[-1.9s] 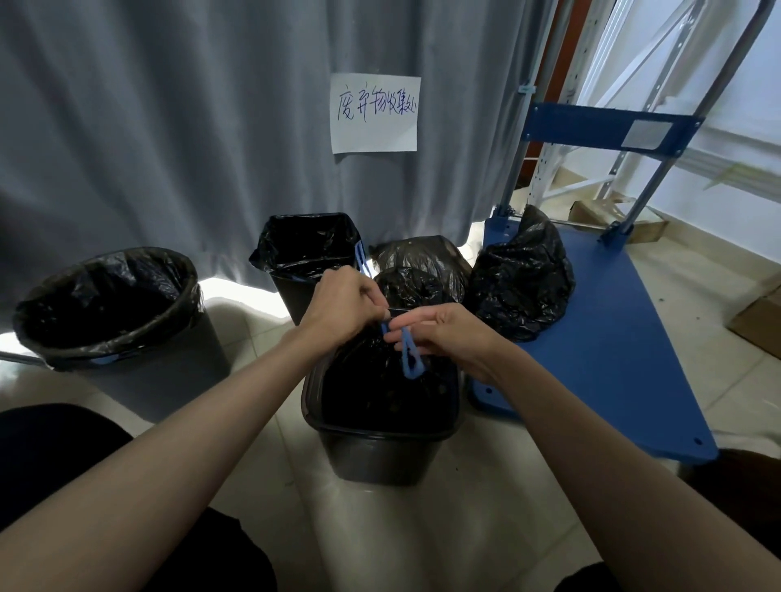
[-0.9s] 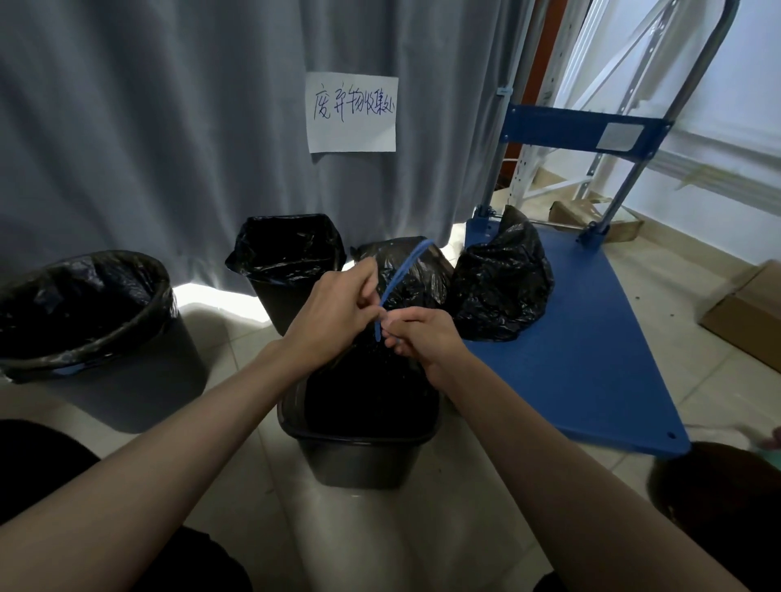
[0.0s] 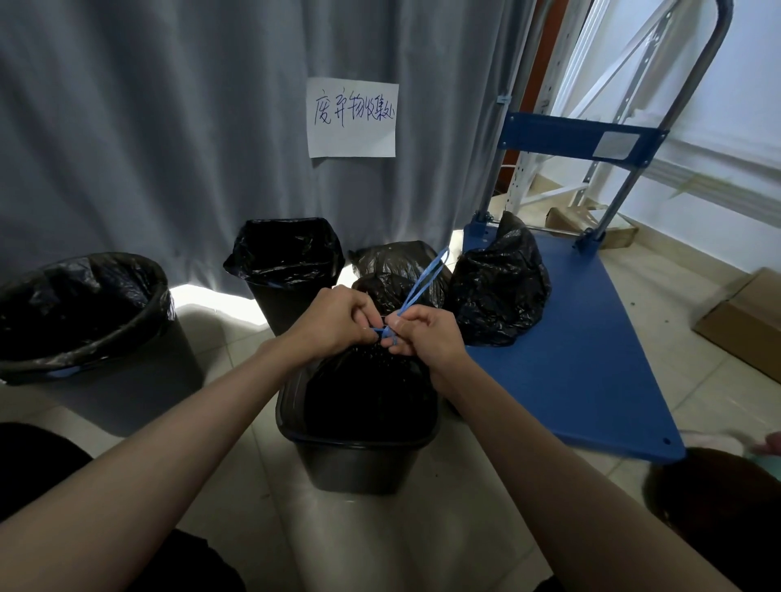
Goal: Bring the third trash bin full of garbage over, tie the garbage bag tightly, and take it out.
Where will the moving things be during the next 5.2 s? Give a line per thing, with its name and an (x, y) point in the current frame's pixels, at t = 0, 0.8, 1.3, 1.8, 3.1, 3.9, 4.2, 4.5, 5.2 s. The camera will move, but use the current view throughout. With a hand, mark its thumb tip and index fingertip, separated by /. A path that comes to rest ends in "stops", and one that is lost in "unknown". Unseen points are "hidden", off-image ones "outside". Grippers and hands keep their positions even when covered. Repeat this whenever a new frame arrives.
black garbage bag with blue drawstring: (366, 391) (372, 394) (367, 393) (366, 392) (366, 386) (373, 378) (369, 378) (374, 367) (389, 279)
left hand: (375, 340)/(378, 330) (404, 338)/(402, 333) (385, 338)/(392, 342) (362, 335)/(369, 339) (347, 337)/(345, 315) (354, 339)/(363, 335) (343, 333)/(357, 328) (349, 307)/(362, 304) (387, 96)/(399, 96)
right hand: (390, 319)/(388, 324) (400, 319)/(396, 329) (396, 313)/(406, 308) (363, 345)/(378, 342) (396, 348)/(412, 352) (400, 348)/(403, 355) (400, 380)/(412, 353) (396, 355)/(412, 323) (439, 151)/(434, 149)

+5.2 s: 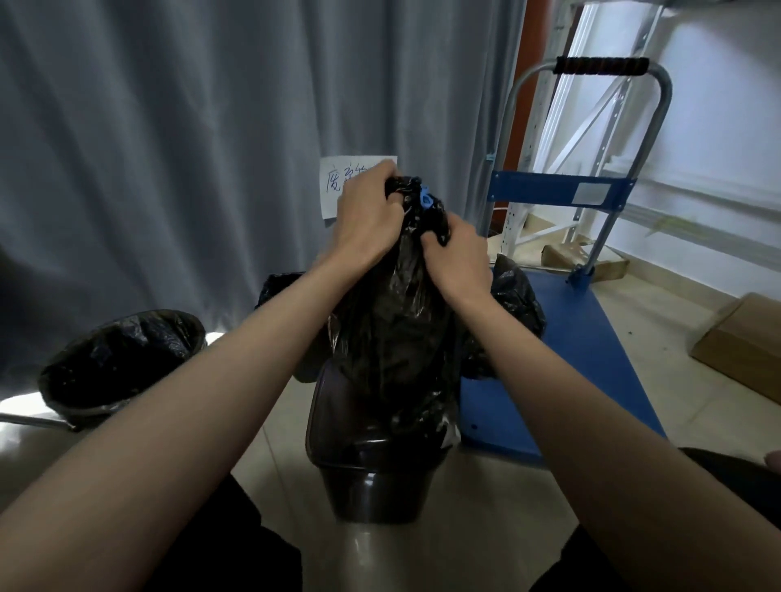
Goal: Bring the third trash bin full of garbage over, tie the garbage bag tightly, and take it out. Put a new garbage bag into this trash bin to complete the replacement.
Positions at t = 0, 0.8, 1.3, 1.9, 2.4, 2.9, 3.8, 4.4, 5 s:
black garbage bag with blue drawstring: (397, 323) (410, 245) (390, 323) (377, 292) stops
plain black garbage bag: (516, 305) (516, 305) (516, 305) (498, 291) (502, 305) (511, 303) (406, 295) (368, 316) (355, 365)
left hand: (388, 193)/(397, 191) (382, 176)/(391, 179) (382, 309)/(383, 302) (426, 303)/(419, 290) (478, 377)/(477, 355) (483, 336)/(489, 335) (384, 267)/(373, 266) (348, 255)/(342, 229) (328, 292)/(328, 285)
right hand: (429, 228)/(426, 225) (434, 191)/(423, 184) (409, 312)/(403, 305) (454, 314)/(454, 312) (496, 377)/(489, 359) (504, 357)/(511, 354) (413, 233)/(409, 235) (388, 284)/(378, 291) (396, 316)/(393, 320)

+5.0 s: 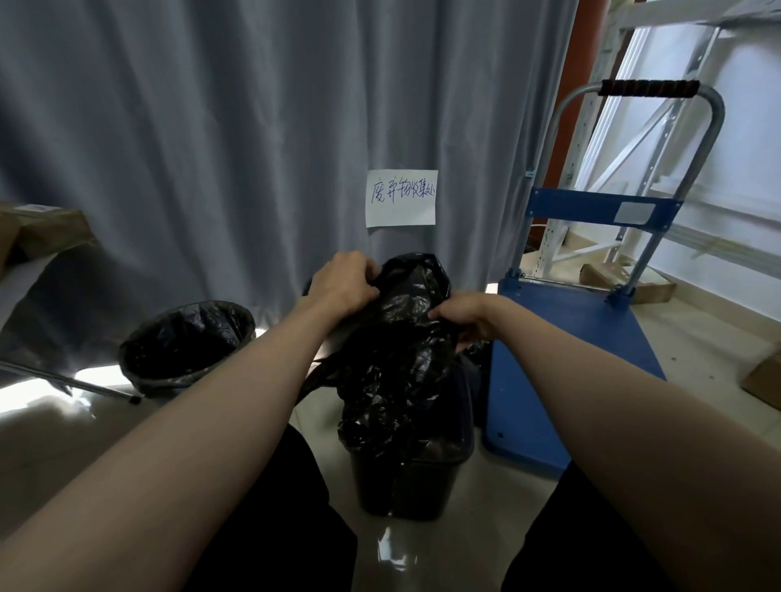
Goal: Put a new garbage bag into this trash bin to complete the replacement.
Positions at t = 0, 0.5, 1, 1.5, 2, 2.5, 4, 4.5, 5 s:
plain black garbage bag: (393, 354) (413, 356) (399, 379) (406, 379) (412, 394) (407, 406) (408, 409) (405, 410) (408, 420)
left hand: (371, 290)/(371, 284) (395, 303)/(394, 301) (390, 342)/(394, 336) (391, 318)/(397, 313) (401, 346)/(410, 334) (373, 354)/(379, 345) (351, 419)/(365, 399) (352, 443)/(358, 432) (348, 459)/(338, 450)
right hand: (431, 317)/(428, 320) (463, 307)/(470, 306) (422, 377)/(431, 380) (428, 339)/(425, 338) (449, 365)/(443, 344) (452, 373)/(456, 351) (469, 431)/(463, 408) (452, 461)/(453, 440) (449, 485)/(472, 476)

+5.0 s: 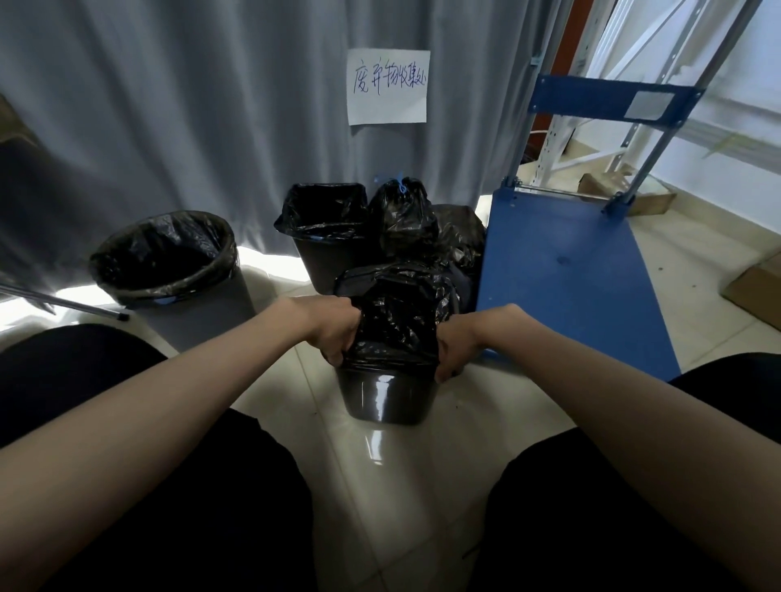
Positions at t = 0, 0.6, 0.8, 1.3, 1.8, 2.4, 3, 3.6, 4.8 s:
left hand: (336, 358)/(326, 350) (319, 391)/(326, 359) (330, 333)/(322, 326) (354, 307)/(348, 285) (340, 275)/(346, 265) (348, 258)/(351, 259) (387, 272)/(393, 269) (370, 343)/(388, 331) (375, 377)/(359, 370)
right hand: (435, 378)/(458, 371) (463, 375)/(462, 368) (454, 355)/(454, 356) (467, 374)/(468, 375) (442, 301)/(444, 302) (446, 308)/(440, 287) (418, 303)/(415, 293) (425, 364)/(425, 354) (421, 372)/(434, 371)

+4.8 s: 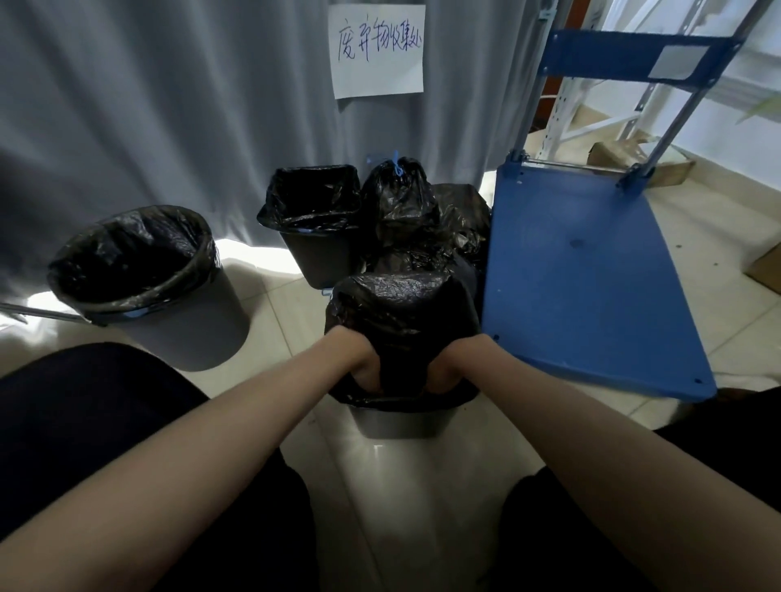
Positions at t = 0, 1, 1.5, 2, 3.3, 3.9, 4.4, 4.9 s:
dark rectangular trash bin: (402, 369) (402, 369) (402, 369) (402, 369) (405, 359) (378, 369) (291, 338) (270, 326)
plain black garbage bag: (402, 338) (402, 343) (405, 339) (408, 340) (405, 343) (381, 345) (293, 316) (271, 305)
left hand: (375, 392)/(358, 382) (396, 336)/(393, 322) (405, 350)/(404, 326) (389, 353)/(386, 336) (363, 297)/(368, 257) (322, 324)/(316, 285) (244, 330)/(220, 282) (227, 323)/(200, 291)
right hand: (427, 385)/(441, 381) (427, 337)/(436, 337) (423, 341)/(434, 334) (433, 342)/(434, 333) (462, 320)/(465, 269) (437, 334)/(444, 304) (355, 308)/(350, 289) (324, 298)/(323, 278)

